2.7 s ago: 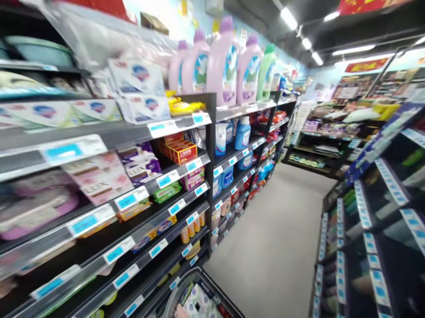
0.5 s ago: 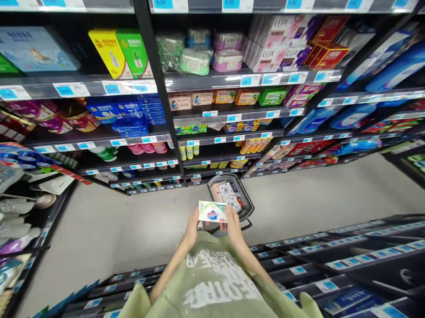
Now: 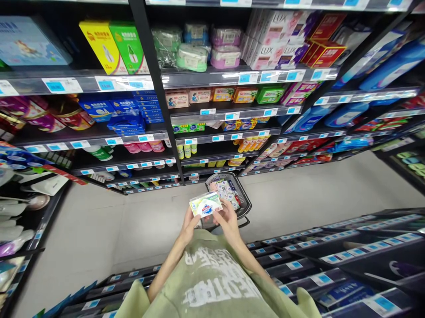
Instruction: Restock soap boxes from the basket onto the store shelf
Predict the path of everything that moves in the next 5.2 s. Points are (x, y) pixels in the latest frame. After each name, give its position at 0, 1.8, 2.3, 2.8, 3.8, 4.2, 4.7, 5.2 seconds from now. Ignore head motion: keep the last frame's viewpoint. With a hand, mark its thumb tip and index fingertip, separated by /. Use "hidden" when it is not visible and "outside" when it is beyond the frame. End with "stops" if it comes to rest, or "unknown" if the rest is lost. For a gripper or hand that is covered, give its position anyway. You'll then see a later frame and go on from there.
white and green soap box: (206, 205) (201, 205) (200, 205) (200, 205) (202, 208) (201, 208) (204, 205) (216, 199)
right hand: (215, 211)/(218, 200) (205, 217)/(211, 197) (206, 219)/(208, 196) (206, 218)/(210, 197) (207, 219)/(212, 198) (206, 219)/(211, 199) (209, 217)/(210, 205) (224, 205)/(212, 210)

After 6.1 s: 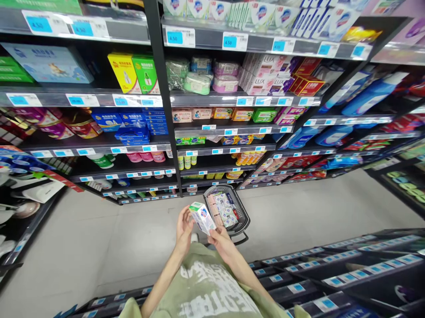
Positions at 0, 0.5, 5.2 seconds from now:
left hand: (191, 221)/(189, 207) (187, 218)/(188, 208) (281, 8)/(274, 8)
right hand: (209, 229)/(206, 226) (200, 236)/(202, 219) (414, 77)/(397, 72)

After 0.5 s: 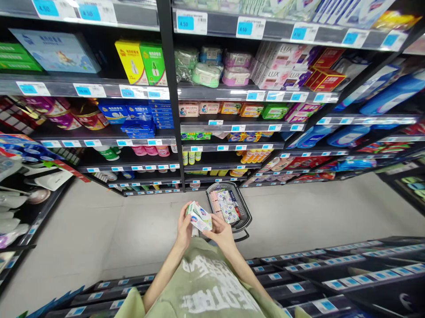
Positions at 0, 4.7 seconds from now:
left hand: (190, 213)/(191, 203) outside
right hand: (203, 232)/(205, 215) outside

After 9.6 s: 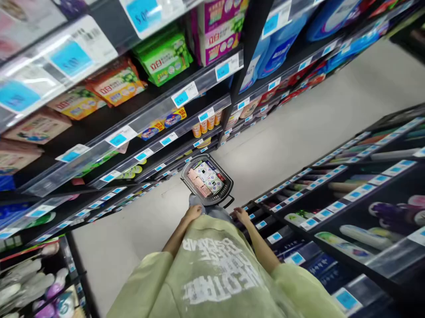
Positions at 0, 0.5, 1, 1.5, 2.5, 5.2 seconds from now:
left hand: (204, 209)/(202, 208) (192, 199)/(194, 199) (195, 181)/(196, 179) (205, 174)/(199, 166) (205, 172)/(199, 166) (126, 265)/(122, 245)
right hand: (231, 208)/(232, 210) (218, 192)/(217, 191) (220, 197)/(218, 197) (218, 199)/(219, 201) (218, 200)/(219, 200) (124, 268)/(133, 260)

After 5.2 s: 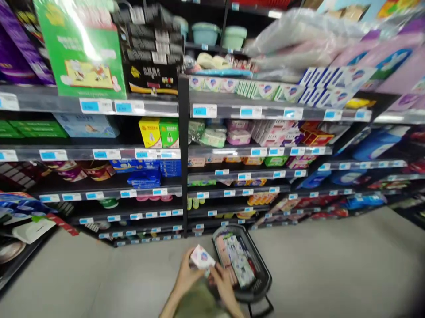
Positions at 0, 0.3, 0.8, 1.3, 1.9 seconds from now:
white and pink soap box: (203, 260) (204, 263) (198, 271) (203, 274) (202, 273)
left hand: (206, 267)/(199, 249) (193, 262)/(193, 257) (189, 270)/(188, 263) (195, 271)/(194, 263) (198, 278)/(192, 265)
right hand: (211, 266)/(208, 271) (212, 266)/(212, 263) (208, 275)/(210, 270) (213, 278)/(216, 274) (211, 279)/(211, 273)

